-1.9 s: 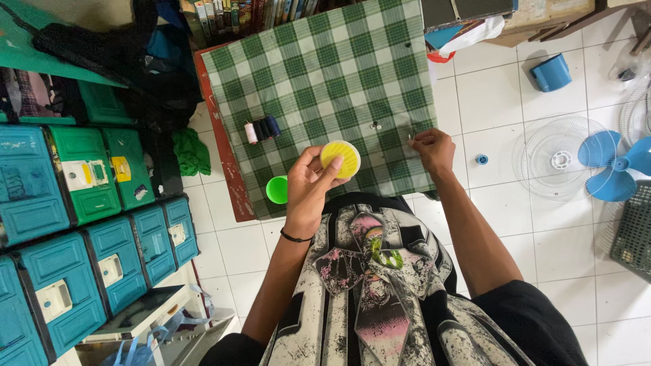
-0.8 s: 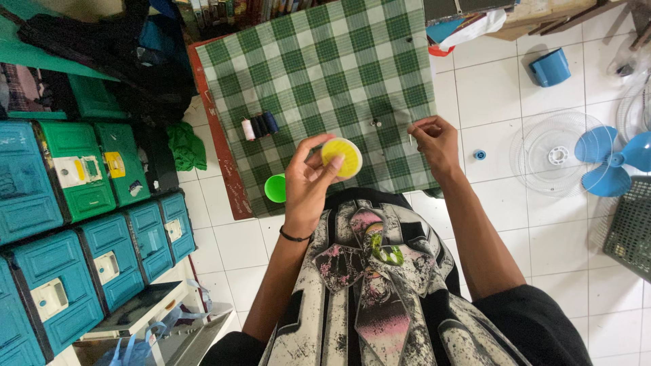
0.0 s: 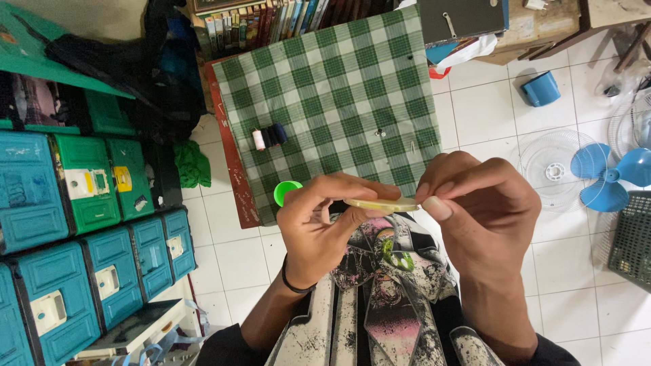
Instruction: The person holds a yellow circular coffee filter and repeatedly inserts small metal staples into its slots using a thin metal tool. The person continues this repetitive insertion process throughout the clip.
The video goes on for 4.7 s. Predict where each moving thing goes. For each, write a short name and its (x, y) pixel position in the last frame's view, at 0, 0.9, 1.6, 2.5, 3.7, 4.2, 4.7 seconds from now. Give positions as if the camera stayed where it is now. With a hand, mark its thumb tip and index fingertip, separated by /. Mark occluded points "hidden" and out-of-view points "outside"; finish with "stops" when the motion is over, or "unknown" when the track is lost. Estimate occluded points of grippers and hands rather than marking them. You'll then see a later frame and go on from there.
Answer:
round yellow needle case: (381, 205) (394, 206) (397, 209) (392, 199) stops
thin metal needle: (417, 200) (428, 185) (429, 182) hidden hidden hidden hidden
left hand: (377, 206)/(370, 192) (393, 215)/(377, 172) (395, 220)/(378, 175) (388, 214)/(371, 166) (391, 208)/(377, 175) (390, 205)/(374, 173) (387, 206)/(369, 170)
right hand: (430, 204)/(448, 204) (437, 179)/(446, 160) (436, 185)/(462, 177) (421, 195)/(434, 175) (428, 184)/(439, 174) (429, 181)/(436, 175) (420, 186)/(431, 173)

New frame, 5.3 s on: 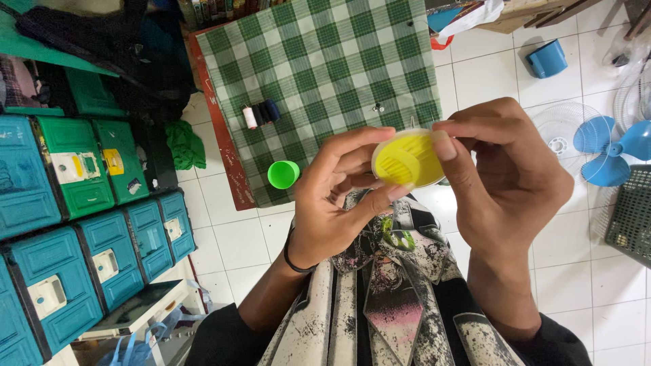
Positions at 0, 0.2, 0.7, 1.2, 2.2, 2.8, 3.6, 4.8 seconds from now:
round yellow needle case: (410, 159) (412, 155) (405, 127) (370, 124) (367, 117) (365, 117) (369, 120) (376, 123)
left hand: (398, 187)/(380, 131) (389, 171)/(376, 138) (371, 158)/(340, 113) (358, 138)/(349, 115) (357, 129)/(350, 109) (355, 131)/(347, 109) (359, 135)/(351, 113) (366, 135)/(358, 114)
right hand: (439, 139)/(447, 125) (433, 136)/(445, 121) (425, 140)/(438, 112) (457, 80)/(446, 78) (425, 115)/(430, 110) (416, 125)/(418, 118) (417, 118)/(420, 115) (418, 113)/(420, 112)

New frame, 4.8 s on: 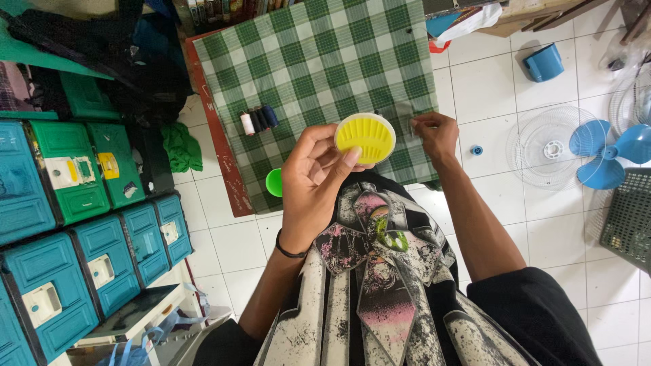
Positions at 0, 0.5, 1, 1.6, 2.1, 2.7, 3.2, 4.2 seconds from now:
round yellow needle case: (365, 139) (364, 139) (368, 141) (392, 168) (391, 177) (387, 175) (389, 180) (391, 184)
thin metal needle: (412, 127) (411, 127) (417, 122) (428, 165) (410, 181) hidden hidden hidden
left hand: (355, 152)/(347, 130) (354, 152)/(347, 130) (356, 155)/(350, 134) (371, 176)/(369, 159) (368, 178)/(370, 167) (368, 177)/(370, 163) (372, 189)/(364, 163) (371, 191)/(364, 167)
right hand: (412, 122)/(414, 120) (412, 120)/(417, 124) (419, 113)/(421, 117) (443, 147)/(462, 144) (427, 171)/(451, 156) (413, 173)/(435, 154) (410, 164)/(431, 148) (409, 168)/(428, 153)

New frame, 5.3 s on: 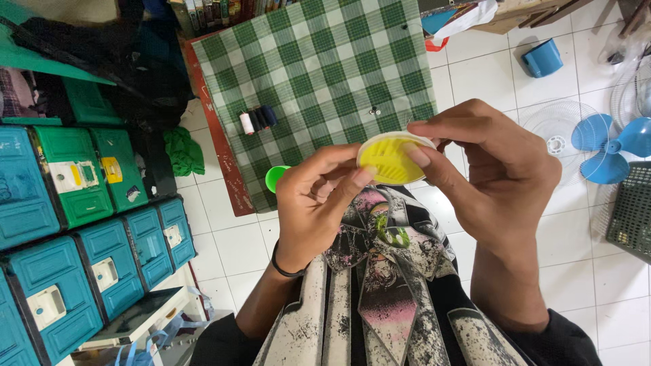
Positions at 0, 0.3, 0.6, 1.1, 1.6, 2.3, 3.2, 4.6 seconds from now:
round yellow needle case: (396, 158) (390, 151) (387, 152) (389, 148) (376, 144) (372, 134) (371, 136) (384, 148)
left hand: (367, 171)/(367, 146) (358, 166)/(361, 149) (355, 162)/(359, 153) (364, 169)/(361, 148) (357, 159)/(351, 143) (353, 151)/(347, 133) (352, 153)/(348, 134) (360, 163)/(358, 144)
right hand: (410, 152)/(424, 121) (401, 160)/(413, 119) (394, 165)/(408, 111) (400, 162)/(413, 112) (435, 109)/(436, 103) (401, 134)/(403, 135) (401, 130)/(404, 123) (440, 79)/(460, 67)

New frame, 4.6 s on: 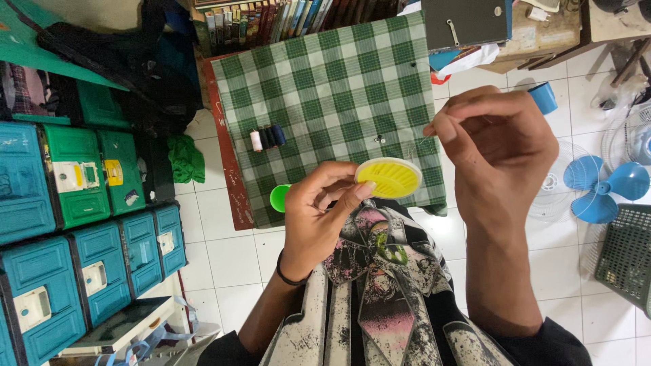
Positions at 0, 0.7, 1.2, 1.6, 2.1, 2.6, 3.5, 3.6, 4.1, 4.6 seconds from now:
round yellow needle case: (389, 178) (397, 186) (407, 193) (411, 196) (412, 197) (411, 197) (409, 201) stops
thin metal needle: (425, 130) (403, 160) (422, 157) (428, 159) (438, 161) (437, 161) (452, 198) (452, 200) (452, 177) (468, 179)
left hand: (366, 189)/(365, 172) (376, 195)/(375, 179) (383, 199)/(382, 183) (387, 202)/(387, 183) (386, 203)/(387, 185) (387, 201)/(387, 183) (380, 205)/(378, 194) (380, 205)/(378, 195) (378, 203)/(380, 185) (381, 204)/(380, 173)
right hand: (441, 124)/(459, 116) (413, 156)/(424, 153) (433, 156)/(446, 155) (437, 160)/(453, 156) (446, 160)/(467, 153) (447, 161)/(467, 154) (460, 188)/(485, 187) (459, 187)/(483, 188) (457, 177)/(482, 177) (449, 171)/(473, 166)

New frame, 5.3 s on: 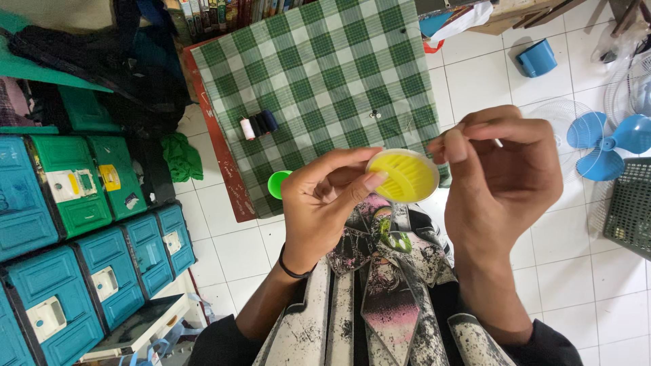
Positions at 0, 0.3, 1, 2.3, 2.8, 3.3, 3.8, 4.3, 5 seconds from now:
round yellow needle case: (403, 176) (388, 167) (382, 160) (392, 167) (387, 184) (379, 194) (376, 194) (375, 194) (388, 164)
thin metal needle: (444, 136) hidden hidden (411, 131) hidden hidden hidden hidden hidden
left hand: (373, 178)/(374, 152) (361, 172)/(357, 149) (356, 166)/(350, 145) (366, 173)/(361, 147) (364, 185)/(358, 164) (360, 193)/(356, 176) (358, 193)/(355, 179) (357, 194)/(353, 178) (354, 173)/(357, 152)
right hand: (454, 136)/(479, 133) (462, 134)/(485, 134) (430, 144)/(439, 127) (418, 136)/(439, 124) (415, 177)/(431, 166) (406, 198)/(425, 194) (406, 207)/(425, 192) (402, 208)/(419, 190) (399, 165)/(401, 144)

